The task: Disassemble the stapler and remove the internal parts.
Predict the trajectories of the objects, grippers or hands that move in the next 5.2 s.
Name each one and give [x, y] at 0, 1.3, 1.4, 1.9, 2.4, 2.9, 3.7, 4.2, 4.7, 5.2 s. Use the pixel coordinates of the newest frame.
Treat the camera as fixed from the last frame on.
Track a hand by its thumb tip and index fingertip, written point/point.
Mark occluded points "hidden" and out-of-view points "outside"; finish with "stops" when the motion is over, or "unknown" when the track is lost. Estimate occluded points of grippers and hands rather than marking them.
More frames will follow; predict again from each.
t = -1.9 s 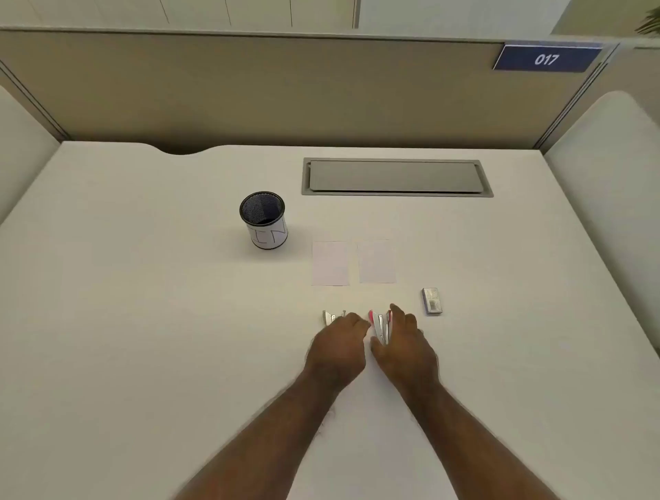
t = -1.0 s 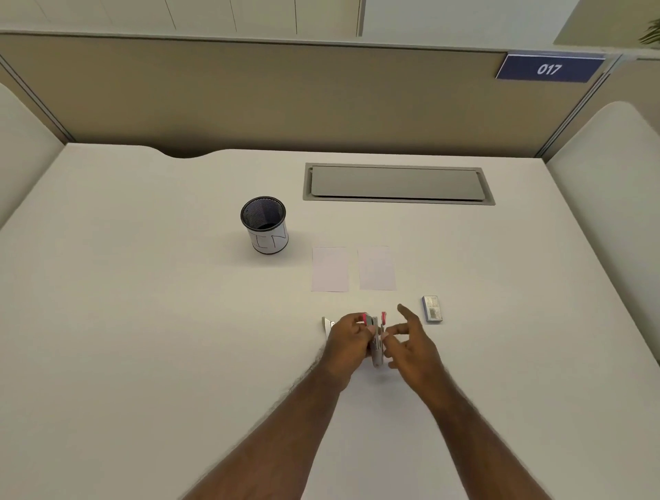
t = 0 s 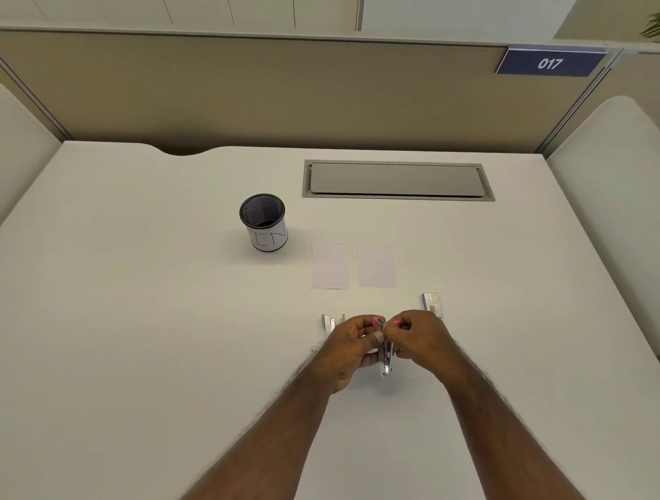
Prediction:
pink-tipped metal stapler: [386, 347] [374, 355] [371, 360] [378, 364] [373, 363] [370, 368] [366, 353] [369, 357] [367, 360] [368, 363]
left hand: [384, 334]/[386, 324] [351, 365]/[363, 361] [353, 352]/[371, 352] [367, 331]/[380, 328] [365, 325]/[380, 320] [364, 330]/[376, 330] [359, 314]/[375, 312] [364, 316]/[379, 313] [361, 318]/[376, 316] [363, 321]/[375, 321]
right hand: [384, 327]/[386, 330] [398, 307]/[395, 291] [386, 310]/[384, 290] [369, 311]/[368, 284] [372, 325]/[361, 308] [373, 345]/[365, 334] [388, 323]/[375, 312] [377, 341]/[369, 324] [375, 349]/[369, 341] [369, 333]/[363, 323]

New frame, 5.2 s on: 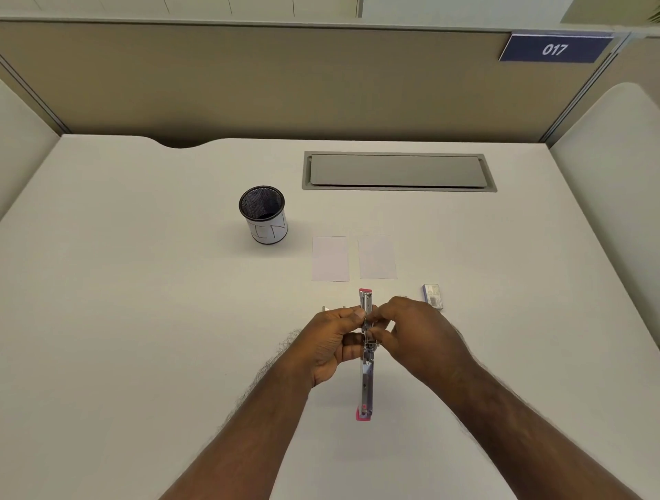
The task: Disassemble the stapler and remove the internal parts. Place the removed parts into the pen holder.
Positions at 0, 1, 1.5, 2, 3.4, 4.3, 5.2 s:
pink-tipped metal stapler: [368, 354] [373, 367] [376, 364] [372, 361] [382, 344] [374, 353] [374, 353]
small metal stapler piece: hidden [391, 336] [389, 332] [379, 327] [393, 360] [399, 316] [262, 211]
left hand: [364, 313]/[376, 313] [368, 330]/[380, 332] [371, 329]/[387, 332] [372, 325]/[381, 328] [374, 312]/[377, 320] [318, 303]/[315, 281] [272, 286]/[263, 261]
right hand: [370, 324]/[363, 315] [378, 344]/[377, 344] [377, 346]/[381, 341] [384, 332]/[375, 328] [385, 351]/[382, 355] [396, 322]/[391, 313] [264, 212]/[262, 209]

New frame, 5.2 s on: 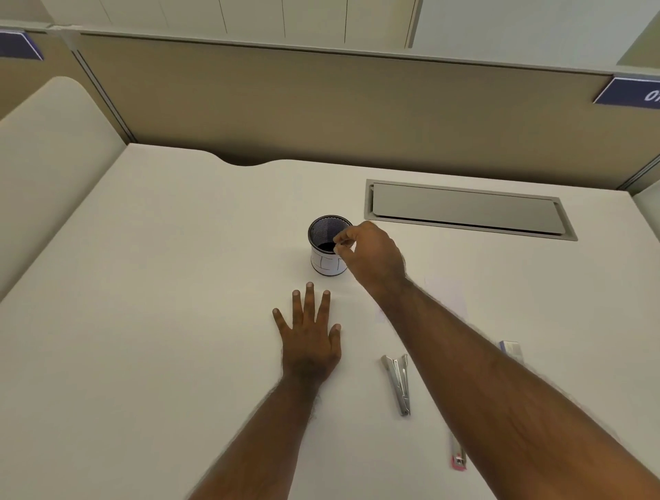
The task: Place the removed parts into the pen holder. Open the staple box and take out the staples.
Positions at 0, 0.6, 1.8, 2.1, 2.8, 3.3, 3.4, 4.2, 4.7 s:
small staple box: [511, 352] [511, 352] [511, 352] [511, 352] [518, 368] [529, 352] [526, 354] [496, 361] [501, 353]
left hand: [334, 324]/[324, 294] [335, 323]/[325, 296] [431, 391]/[429, 350] [511, 404]/[510, 358] [513, 357]/[510, 360] [515, 342]/[527, 340] [515, 345]/[522, 340] [486, 350]/[491, 342] [491, 339]/[504, 333]
right hand: [339, 245]/[336, 242] [333, 239]/[332, 239] [513, 414]/[508, 396] [516, 409]/[529, 377] [530, 373]/[517, 362] [529, 371]/[539, 357] [523, 373]/[535, 360] [519, 393]/[514, 378] [526, 404]/[533, 399]

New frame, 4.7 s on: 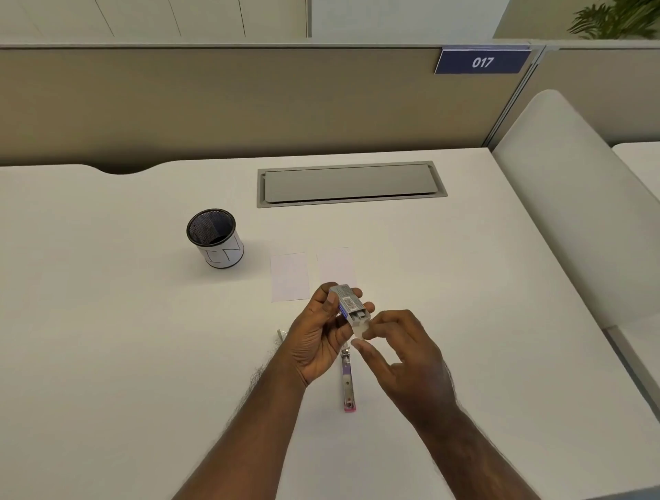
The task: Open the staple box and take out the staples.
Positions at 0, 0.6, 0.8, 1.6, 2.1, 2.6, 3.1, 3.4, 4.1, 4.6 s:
small staple box: [350, 304] [353, 307] [355, 309] [356, 311] [357, 311] [359, 314] [360, 313] [362, 314] [362, 315] [358, 311]
left hand: [336, 294]/[348, 286] [341, 300]/[353, 292] [350, 303]/[359, 294] [353, 305]/[358, 295] [354, 305]/[357, 299] [355, 305]/[358, 300] [357, 305]/[359, 298] [359, 306]/[361, 301] [359, 305]/[361, 301] [354, 303]/[359, 298]
right hand: [360, 341]/[368, 335] [367, 335]/[360, 330] [366, 337]/[364, 336] [371, 330]/[368, 324] [371, 329]/[373, 330] [374, 328]/[376, 330] [377, 329]/[375, 328] [375, 330]/[378, 333] [384, 337]/[391, 344] [391, 340]/[397, 333]

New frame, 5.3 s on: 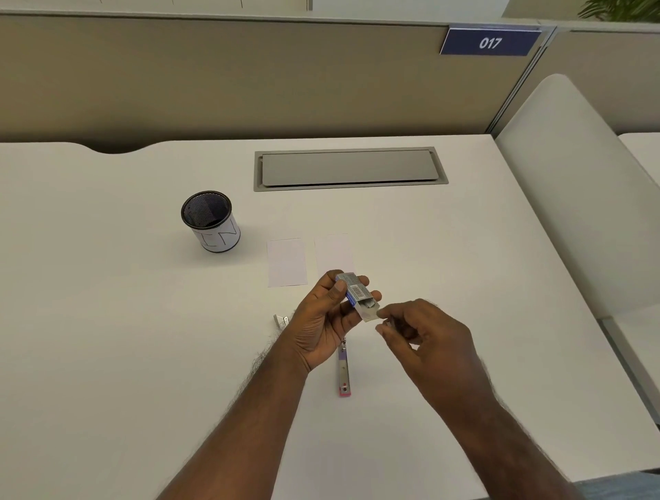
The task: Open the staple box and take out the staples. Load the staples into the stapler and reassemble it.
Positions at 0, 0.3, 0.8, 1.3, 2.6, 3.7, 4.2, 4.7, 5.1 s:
pink-tipped metal stapler: [343, 350] [343, 350] [343, 350] [343, 350] [343, 350] [343, 315] [352, 331] [354, 331] [352, 320]
small staple box: [357, 292] [361, 294] [365, 298] [373, 308] [402, 294] [406, 290] stops
short strip of staples: [390, 323] [391, 322] [392, 320] [392, 319] hidden hidden hidden [372, 322] [374, 302]
left hand: [346, 281]/[355, 275] [350, 285]/[362, 277] [356, 289]/[360, 278] [369, 300]/[378, 284] [351, 332]/[324, 307] [345, 337]/[336, 334] [350, 311]/[354, 301] [355, 313]/[371, 305] [354, 307]/[371, 292]
right hand: [380, 327]/[378, 317] [380, 319]/[379, 309] [376, 325]/[371, 318] [382, 317]/[373, 284] [408, 295]/[409, 292] [389, 322]/[387, 315] [374, 326]/[377, 322] [376, 319]/[376, 316] [375, 306]/[374, 299]

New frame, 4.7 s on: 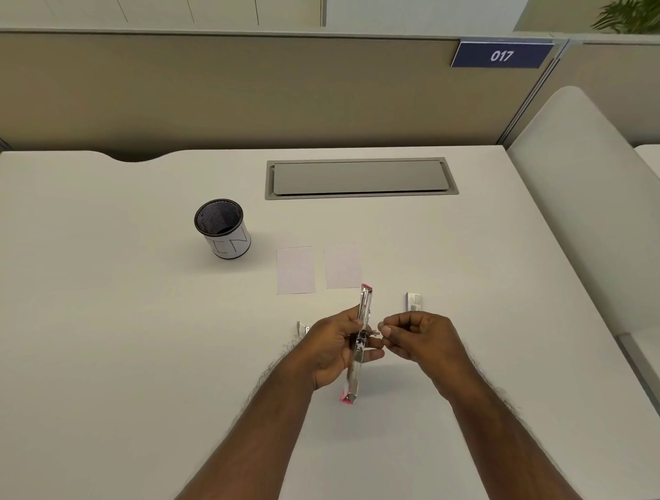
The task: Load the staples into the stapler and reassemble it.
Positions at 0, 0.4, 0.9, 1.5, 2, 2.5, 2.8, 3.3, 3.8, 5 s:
pink-tipped metal stapler: [360, 342] [359, 332] [368, 339] [372, 348] [375, 352] [371, 353] [376, 354] [376, 353] [384, 362] [384, 365]
short strip of staples: [379, 332] [381, 312] [375, 316] hidden hidden [374, 325] [375, 322] [375, 319] hidden hidden
left hand: [363, 323]/[379, 315] [362, 317]/[378, 302] [367, 317]/[381, 308] [372, 321]/[387, 315] [375, 325]/[390, 319] [372, 323]/[387, 317] [380, 325]/[392, 319] [376, 324]/[391, 315] [383, 335]/[400, 324] [381, 328]/[396, 330]
right hand: [384, 330]/[383, 326] [382, 316]/[382, 309] [374, 314]/[372, 312] [373, 320]/[372, 322] [371, 329]/[375, 327] [373, 330]/[374, 319] [376, 327]/[375, 320] [376, 331]/[374, 307] [383, 318]/[387, 307] [389, 319]/[381, 317]

